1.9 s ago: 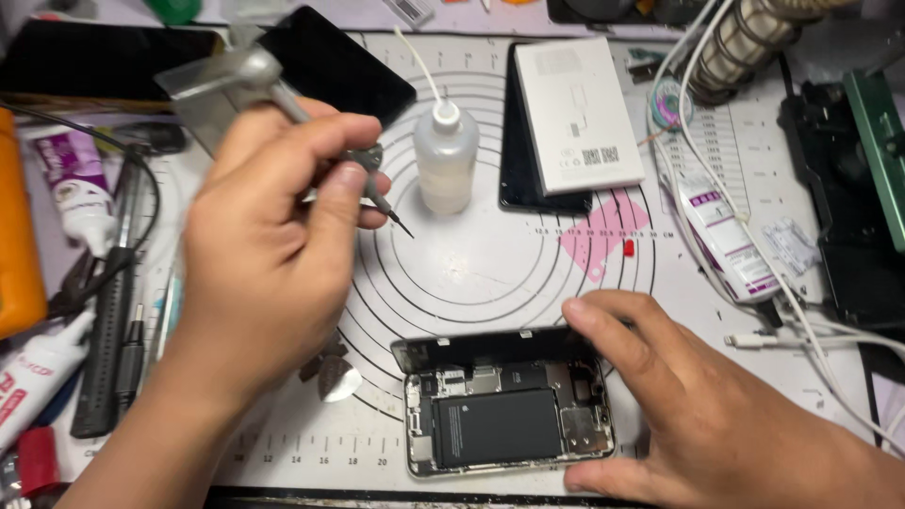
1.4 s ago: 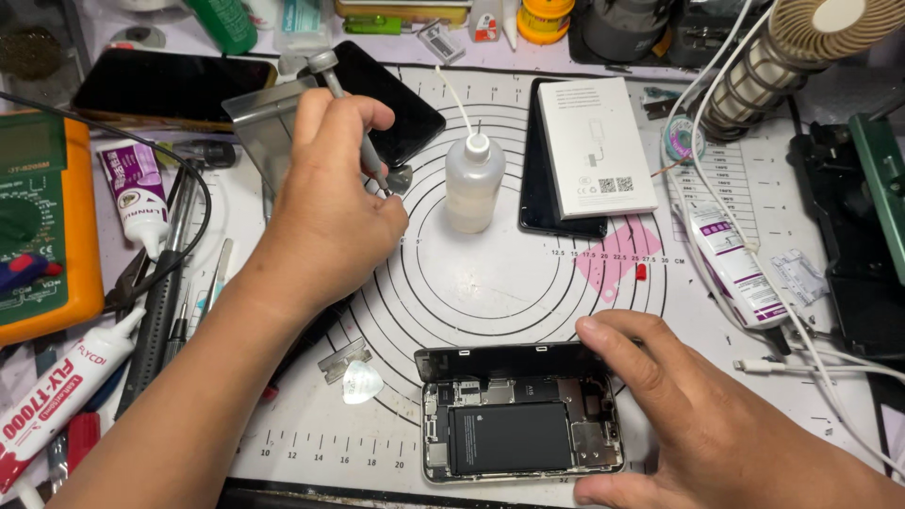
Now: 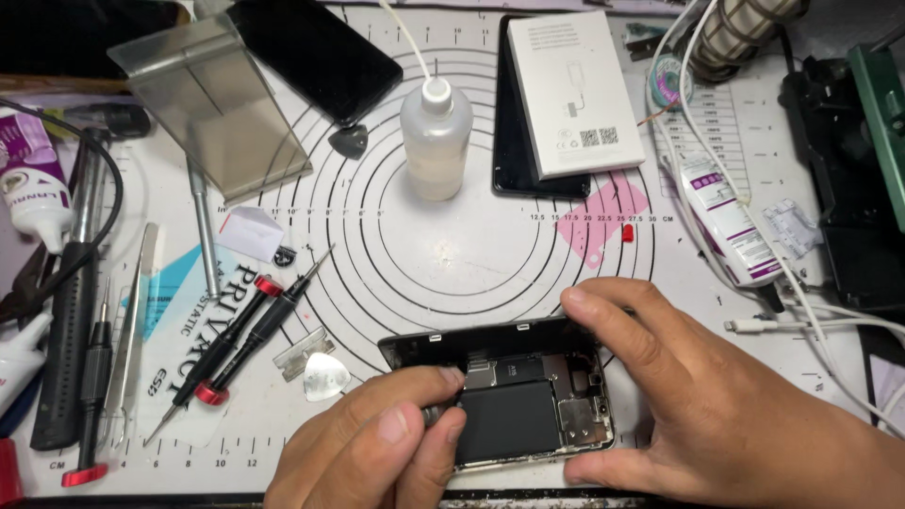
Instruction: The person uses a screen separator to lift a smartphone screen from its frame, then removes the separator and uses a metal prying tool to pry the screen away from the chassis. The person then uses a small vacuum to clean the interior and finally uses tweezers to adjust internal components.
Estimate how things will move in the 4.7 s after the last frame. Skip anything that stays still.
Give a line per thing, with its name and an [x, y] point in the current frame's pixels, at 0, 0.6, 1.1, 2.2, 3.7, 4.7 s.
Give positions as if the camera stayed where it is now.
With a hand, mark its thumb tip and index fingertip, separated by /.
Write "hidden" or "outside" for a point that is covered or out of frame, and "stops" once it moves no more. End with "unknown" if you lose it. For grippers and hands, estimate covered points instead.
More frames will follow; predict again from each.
grey metal precision screwdriver: [428, 416] [435, 413] [456, 430] [281, 48] [196, 108] hidden
left hand: [455, 420]/[399, 408] [496, 465]/[491, 397] [466, 471]/[431, 396] [337, 138]/[315, 29] [291, 196]/[276, 109] [491, 417]/[441, 398]

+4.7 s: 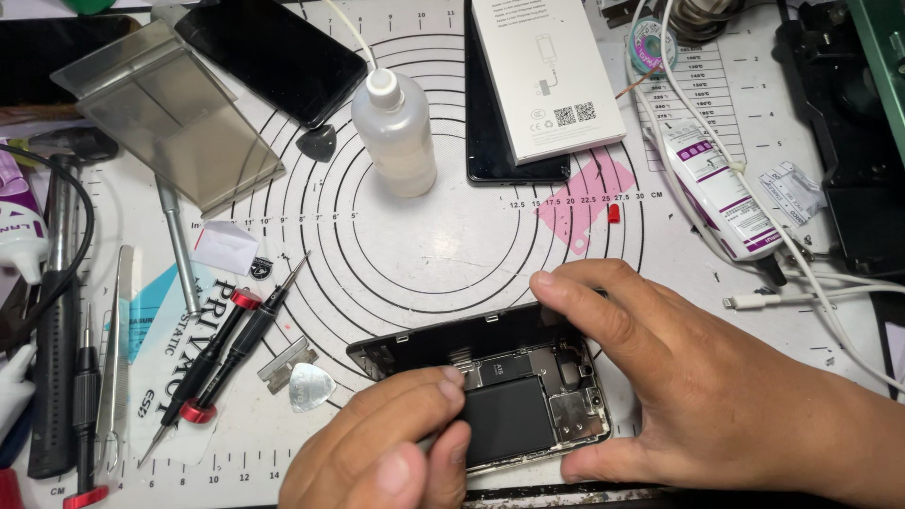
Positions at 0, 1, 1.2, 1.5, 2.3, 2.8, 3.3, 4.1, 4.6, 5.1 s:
curved metal tweezers: [116, 353] [116, 353] [139, 281] [20, 408] [411, 435] [398, 438] [396, 440] [398, 443] [252, 331] [214, 227]
opened smartphone with raised screen: [492, 393] [521, 352] [523, 342] [497, 382] [487, 394] [487, 401] [487, 399] [489, 401] [493, 392] [495, 375]
small metal connector cover plate: [468, 376] [468, 376] [468, 376] [468, 376] [468, 376] [468, 376] [468, 376] [451, 388] [310, 279] [278, 186]
left hand: [474, 418]/[403, 409] [92, 375]/[72, 355] [152, 346]/[142, 320] [15, 421]/outside [377, 490]/[384, 438] [343, 488]/[374, 444] [352, 491]/[377, 449] [352, 487]/[359, 451] [216, 410]/[224, 342] [211, 244]/[221, 209]
right hand: [574, 484]/[543, 283] [590, 352]/[575, 240] [601, 339]/[579, 242] [590, 451]/[559, 282] [573, 483]/[542, 281] [569, 487]/[534, 295] [568, 491]/[532, 296] [566, 487]/[532, 293] [574, 465]/[543, 286] [601, 383]/[546, 270]

